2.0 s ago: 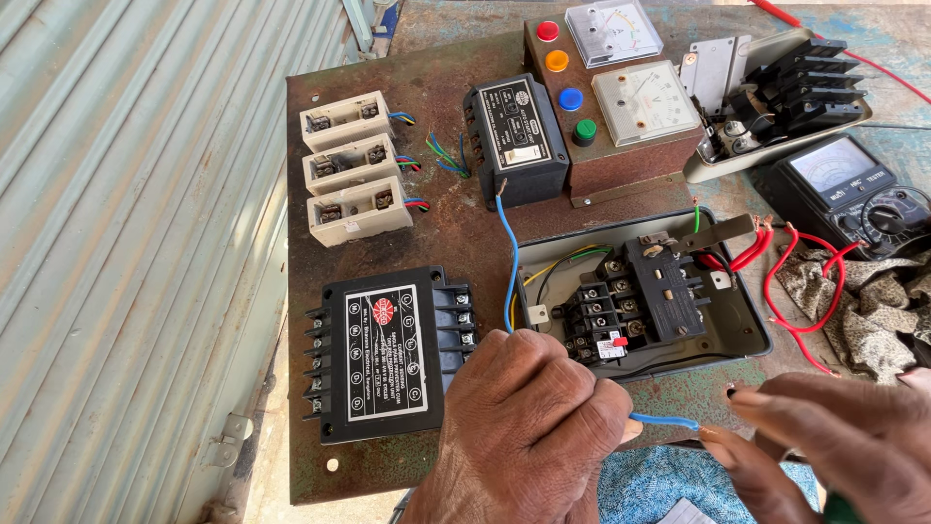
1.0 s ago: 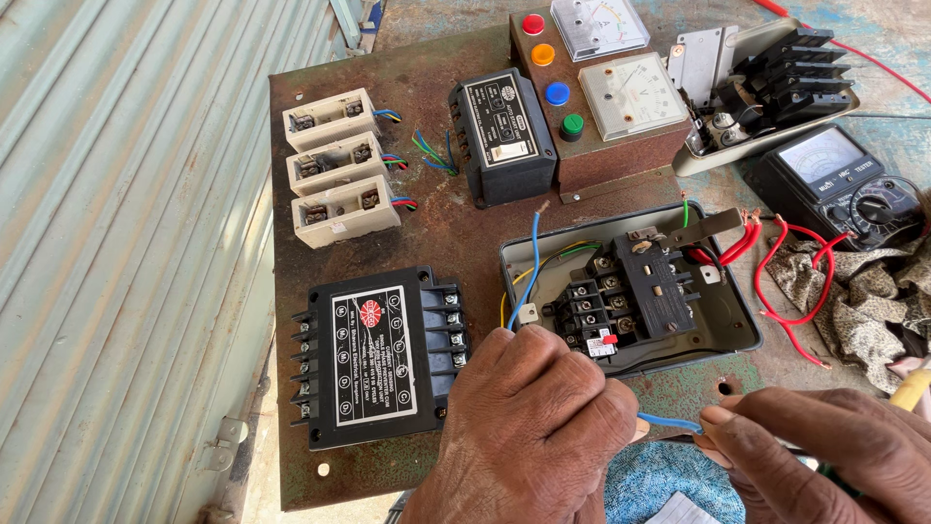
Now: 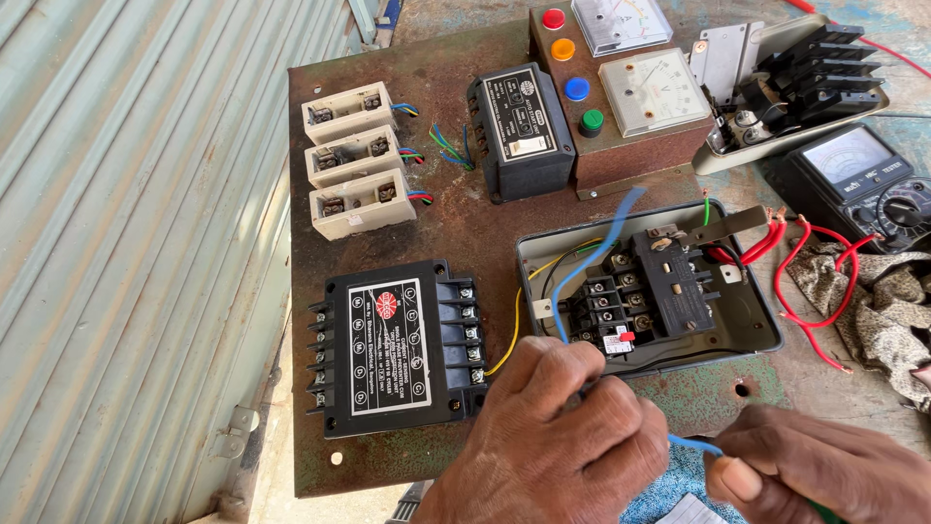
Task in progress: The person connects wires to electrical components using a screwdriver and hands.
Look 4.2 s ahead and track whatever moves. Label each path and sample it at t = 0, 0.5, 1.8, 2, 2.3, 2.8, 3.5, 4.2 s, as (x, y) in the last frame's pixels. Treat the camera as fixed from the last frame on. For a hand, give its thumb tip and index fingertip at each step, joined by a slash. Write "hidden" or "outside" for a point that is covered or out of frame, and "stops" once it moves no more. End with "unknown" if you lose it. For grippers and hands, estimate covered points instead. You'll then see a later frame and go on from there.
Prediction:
blue wire: (563, 335) (638, 381) (610, 249) (598, 252) (607, 259) (579, 262) (554, 279) hidden
green-handled screwdriver with yellow shaft: (826, 512) (752, 453) (850, 186) (812, 195) (827, 198) (777, 200) (771, 226) (687, 281)
left hand: (643, 466)/(647, 431) (652, 490)/(649, 472) (525, 326)/(517, 296) (524, 311)/(516, 273) (520, 304)/(513, 274) (508, 310)/(505, 282) (494, 308)/(496, 285) (502, 357)/(499, 345)
right hand: (716, 467)/(724, 452) (678, 413)/(661, 366) (677, 250)/(661, 228) (651, 263)/(636, 231) (649, 275)/(639, 241) (625, 263)/(602, 245) (601, 277)/(586, 250) (520, 358)/(519, 335)

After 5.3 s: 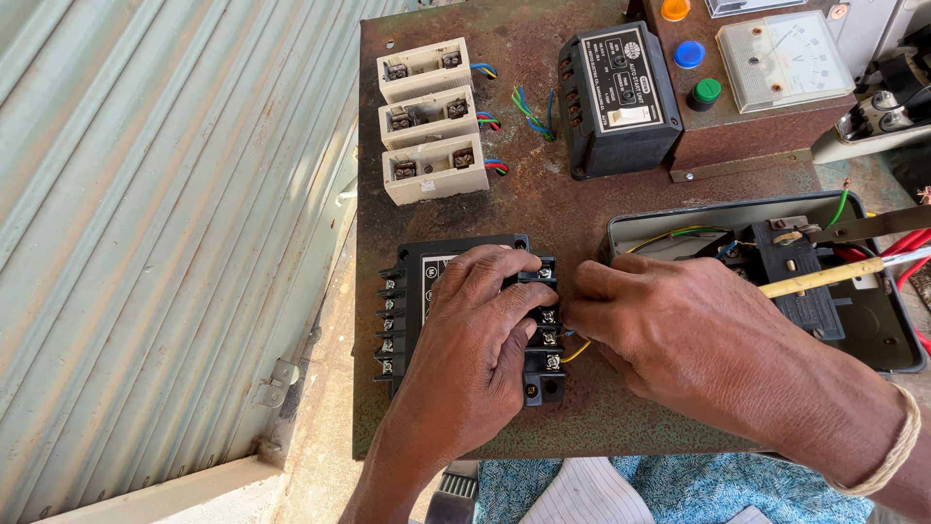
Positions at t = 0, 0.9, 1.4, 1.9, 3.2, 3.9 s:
blue wire: (570, 333) (723, 247) (721, 249) (719, 253) hidden hidden
green-handled screwdriver with yellow shaft: (770, 290) (761, 287) (751, 288) (747, 291) (519, 319) (506, 241)
left hand: (525, 329)/(549, 298) (529, 331)/(550, 301) (529, 331)/(550, 300) (527, 332)/(546, 299) (549, 340)/(544, 315) (543, 339)/(561, 293)
right hand: (604, 351)/(585, 326) (600, 347)/(590, 311) (603, 346)/(582, 309) (600, 344)/(570, 303) (425, 187)/(448, 249) (414, 267)/(394, 225)

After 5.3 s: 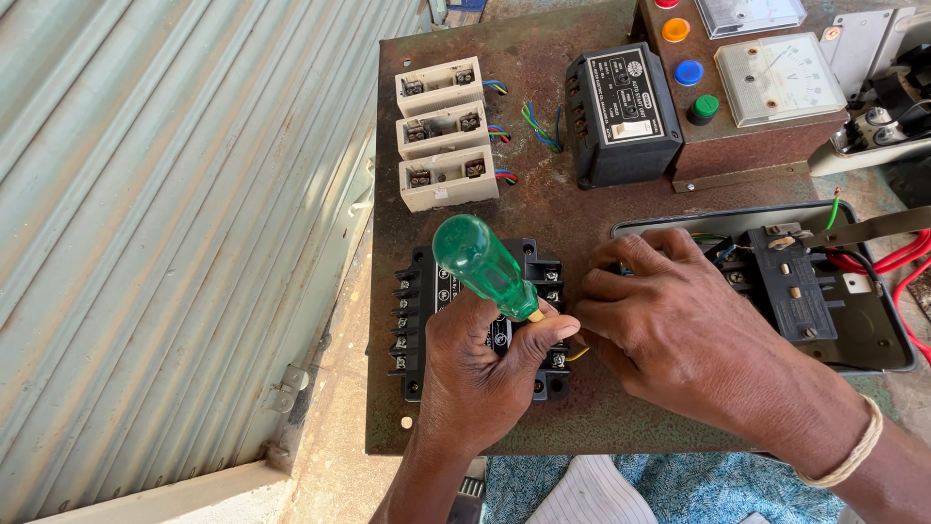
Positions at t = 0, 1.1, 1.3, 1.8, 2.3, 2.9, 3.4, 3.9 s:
blue wire: (723, 252) hidden hidden hidden (675, 294) hidden hidden hidden
green-handled screwdriver with yellow shaft: (521, 301) (529, 310) (538, 316) (574, 322) (595, 307) (582, 298) (574, 269) (568, 289)
left hand: (571, 324)/(550, 308) (574, 331)/(551, 310) (576, 336)/(557, 311) (591, 346)/(583, 314) (593, 328)/(591, 313) (582, 340)/(584, 309) (582, 328)/(582, 302) (580, 324)/(570, 300)
right hand: (603, 347)/(580, 316) (589, 346)/(572, 328) (591, 346)/(567, 326) (597, 347)/(581, 322) (625, 365)/(598, 192) (592, 345)/(546, 236) (539, 316)/(537, 191) (527, 325)/(518, 219)

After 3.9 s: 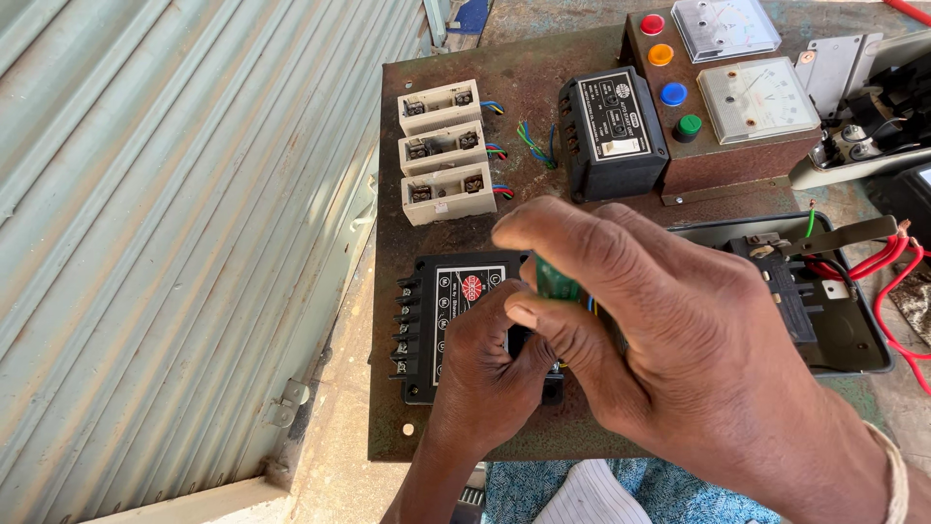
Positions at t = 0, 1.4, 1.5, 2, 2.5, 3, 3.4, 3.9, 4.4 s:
green-handled screwdriver with yellow shaft: (560, 287) (575, 283) (588, 286) (587, 254) (549, 294) (550, 293) (554, 269) (558, 240) hidden
left hand: (573, 322)/(563, 300) (633, 354)/(627, 314) (600, 349)/(603, 305) (575, 330)/(573, 315) (573, 320)/(575, 300) (568, 313)/(567, 303) (564, 340)/(566, 336) (564, 313)/(575, 305) (579, 332)/(574, 326)
right hand: (522, 316)/(512, 219) (523, 278)/(506, 292) (496, 292)/(516, 326) (512, 226)/(537, 304) (496, 187)/(533, 298) (486, 189)/(523, 291) (472, 293)/(557, 333) (475, 228)/(516, 281) (541, 246)/(538, 320)

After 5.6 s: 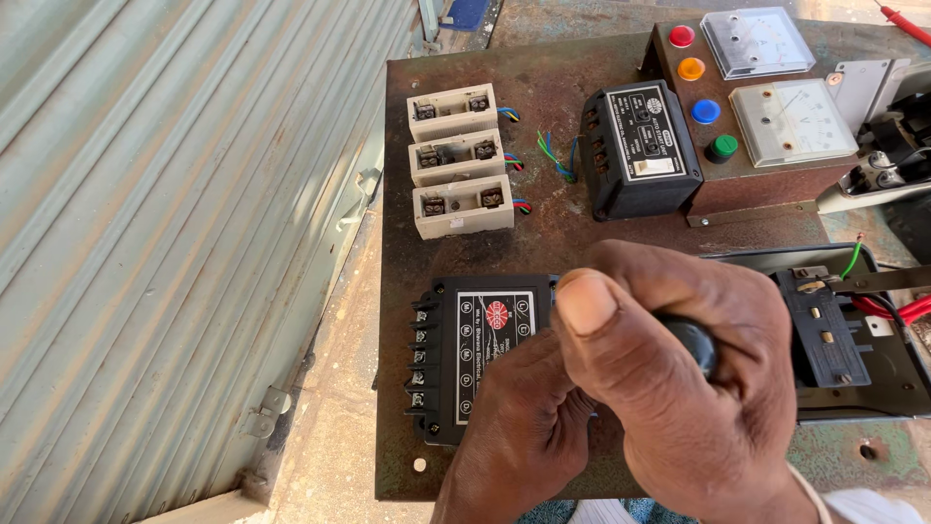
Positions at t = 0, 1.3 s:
green-handled screwdriver with yellow shaft: (681, 345) (615, 370)
left hand: (585, 378)/(617, 358) (622, 396)/(624, 374)
right hand: (586, 295)/(613, 380) (648, 300)/(588, 306)

